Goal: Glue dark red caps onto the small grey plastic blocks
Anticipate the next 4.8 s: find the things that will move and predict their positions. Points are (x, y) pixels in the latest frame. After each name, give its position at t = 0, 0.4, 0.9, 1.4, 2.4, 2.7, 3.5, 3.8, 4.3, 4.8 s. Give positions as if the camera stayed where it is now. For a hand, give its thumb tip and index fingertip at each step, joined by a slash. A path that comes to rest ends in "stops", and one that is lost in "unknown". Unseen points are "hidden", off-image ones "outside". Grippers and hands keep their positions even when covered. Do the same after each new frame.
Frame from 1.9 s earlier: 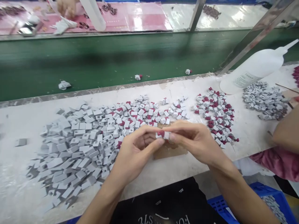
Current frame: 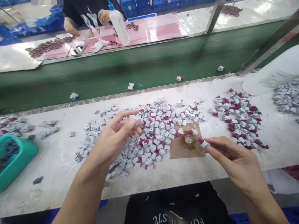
grey piece with dark red cap: (203, 143) (198, 142) (193, 141) (198, 139) (142, 109) (140, 90) (99, 93) stops
small grey block: (138, 119) (152, 137) (157, 140) (178, 136) (141, 112) (137, 91) (96, 95) stops
grey piece with dark red cap: (180, 78) (180, 78) (180, 78) (180, 78) (180, 78) (144, 74) (204, 146) (201, 145) (200, 144) (200, 139)
left hand: (139, 117)/(139, 113) (159, 139)/(162, 135) (172, 145)/(168, 140) (192, 142)/(190, 137) (149, 110)/(146, 107) (140, 90)/(139, 88) (119, 116)/(120, 112) (125, 120)/(126, 119) (123, 115)/(126, 115) (148, 134)/(147, 127)
right hand: (205, 145)/(204, 142) (201, 145)/(199, 141) (198, 144)/(195, 140) (202, 143)/(202, 137) (155, 91)/(149, 87) (147, 81)/(143, 80) (205, 149)/(205, 144) (203, 149)/(201, 143) (201, 147)/(200, 141) (200, 143)/(198, 137)

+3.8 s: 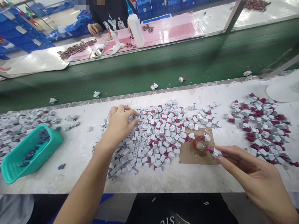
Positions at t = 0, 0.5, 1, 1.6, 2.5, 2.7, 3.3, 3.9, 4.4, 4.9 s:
grey piece with dark red cap: (215, 152) (214, 151) (215, 146) (213, 149) (218, 145) (219, 145) (191, 146) (88, 116) (107, 80) (122, 98)
small grey block: hidden hidden (156, 128) (181, 147) (207, 145) (210, 144) (180, 144) (108, 119) (115, 108) (122, 97)
grey piece with dark red cap: (182, 80) (182, 80) (182, 80) (182, 80) (182, 80) (182, 80) (182, 80) (182, 80) (142, 85) (224, 139)
grey piece with dark red cap: (248, 73) (248, 73) (248, 73) (248, 73) (248, 73) (248, 73) (248, 73) (248, 73) (188, 82) (173, 85)
left hand: (137, 119)/(138, 118) (136, 114)/(138, 114) (160, 136)/(159, 128) (183, 147)/(182, 142) (210, 146)/(210, 143) (214, 146)/(214, 142) (184, 146)/(190, 144) (118, 117)/(120, 116) (137, 84)/(136, 84) (171, 84)/(168, 80)
right hand: (217, 157)/(215, 150) (215, 154)/(213, 148) (214, 150)/(212, 144) (213, 152)/(210, 146) (223, 150)/(221, 140) (224, 150)/(219, 141) (189, 148)/(186, 143) (129, 93)/(127, 93) (141, 88)/(141, 87) (220, 134)/(220, 135)

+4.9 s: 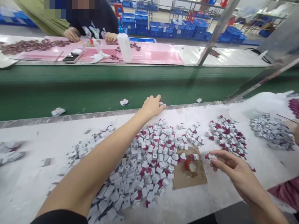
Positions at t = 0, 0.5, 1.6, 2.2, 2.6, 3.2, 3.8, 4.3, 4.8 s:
grey piece with dark red cap: (211, 157) (216, 166) (212, 165) (203, 166) (201, 164) (198, 165) (207, 162) (207, 159) (154, 97)
small grey block: hidden hidden hidden (157, 168) (197, 187) (202, 189) (219, 171) (222, 164) hidden
grey piece with dark red cap: hidden hidden hidden (237, 123) (237, 123) (237, 123) (237, 123) (237, 123) (198, 100)
left hand: (162, 104)/(158, 99) (201, 101)/(198, 96) (122, 158)/(121, 147) (145, 163)/(142, 155) (181, 183)/(181, 175) (191, 183)/(186, 177) (213, 169)/(210, 163) (212, 163)/(209, 158) (156, 98)/(154, 97)
right hand: (211, 156)/(209, 155) (229, 162)/(221, 161) (221, 172)/(217, 164) (212, 173)/(209, 167) (210, 171)/(206, 165) (205, 171)/(202, 166) (219, 168)/(210, 160) (214, 164)/(209, 157) (193, 100)/(192, 98)

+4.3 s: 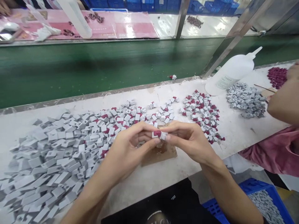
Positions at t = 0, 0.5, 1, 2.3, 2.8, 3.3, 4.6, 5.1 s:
grey piece with dark red cap: (161, 134) (124, 82) (107, 90) outside stops
small grey block: (154, 134) hidden hidden outside stops
grey piece with dark red cap: (173, 77) (168, 77) (162, 121) (168, 145) (158, 148) (165, 142) (132, 80) (81, 108)
small grey block: hidden hidden hidden (67, 135) (145, 147) (157, 138) hidden (77, 109)
grey piece with dark red cap: hidden hidden hidden (183, 75) (183, 75) (183, 75) (168, 77) (154, 113)
left hand: (162, 137)/(161, 133) (120, 79)/(117, 78) (101, 87)/(98, 88) (67, 141)/(59, 136) (148, 150)/(147, 142) (162, 142)/(162, 137) (133, 71)/(132, 73) (151, 120)/(155, 114)
right hand: (161, 138)/(157, 131) (164, 78)/(163, 75) (165, 119)/(166, 120) (176, 146)/(173, 145) (167, 150)/(160, 150) (170, 142)/(168, 137) (165, 76)/(161, 73) (149, 119)/(154, 109)

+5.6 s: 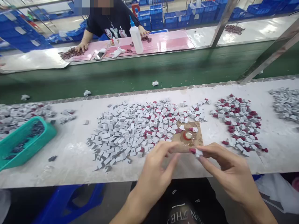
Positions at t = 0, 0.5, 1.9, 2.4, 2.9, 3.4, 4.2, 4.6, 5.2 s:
grey piece with dark red cap: (196, 152) (207, 155) (202, 139) (206, 133) (184, 92) (168, 81) (153, 90) stops
small grey block: hidden hidden (194, 136) (195, 133) (181, 93) (172, 92) (150, 91) stops
grey piece with dark red cap: (271, 59) (271, 59) (271, 59) (271, 59) (271, 59) (209, 73) (191, 161) (208, 152) (200, 141)
left hand: (175, 151)/(177, 145) (141, 143)/(141, 142) (197, 139)/(197, 136) (194, 138)/(199, 137) (182, 93)/(181, 95) (168, 81)/(166, 81) (174, 161)/(177, 156) (135, 141)/(135, 133) (149, 133)/(150, 132)
right hand: (201, 156)/(197, 148) (208, 156)/(207, 148) (199, 142)/(199, 136) (200, 141)/(200, 135) (204, 85)/(203, 78) (203, 74)/(205, 73) (196, 165)/(191, 158) (212, 156)/(210, 151) (201, 144)/(200, 140)

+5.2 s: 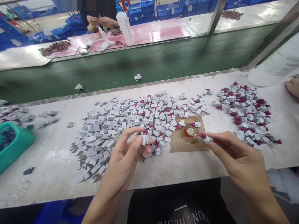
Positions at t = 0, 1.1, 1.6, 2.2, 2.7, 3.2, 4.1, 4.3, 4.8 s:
grey piece with dark red cap: (206, 138) (207, 131) (206, 135) (201, 138) (160, 66) (153, 65) (139, 75) stops
small grey block: (145, 139) (187, 139) (197, 133) (189, 139) hidden hidden (137, 76) stops
grey piece with dark red cap: hidden hidden hidden hidden hidden (209, 88) (212, 135) (204, 134) (195, 134)
small grey block: hidden hidden hidden hidden hidden hidden hidden (135, 139) (179, 164)
left hand: (141, 133)/(143, 131) (187, 143)/(184, 137) (197, 137)/(197, 133) (191, 144)/(188, 142) (161, 65)/(153, 73) (160, 61)/(151, 66) (129, 147)/(133, 146) (136, 146)/(136, 143) (178, 167)/(186, 158)
right hand: (207, 141)/(204, 136) (204, 136)/(203, 129) (202, 140)/(200, 132) (194, 147)/(190, 136) (214, 90)/(209, 85) (212, 91)/(209, 88) (215, 139)/(214, 134) (207, 139)/(204, 131) (200, 138)/(196, 133)

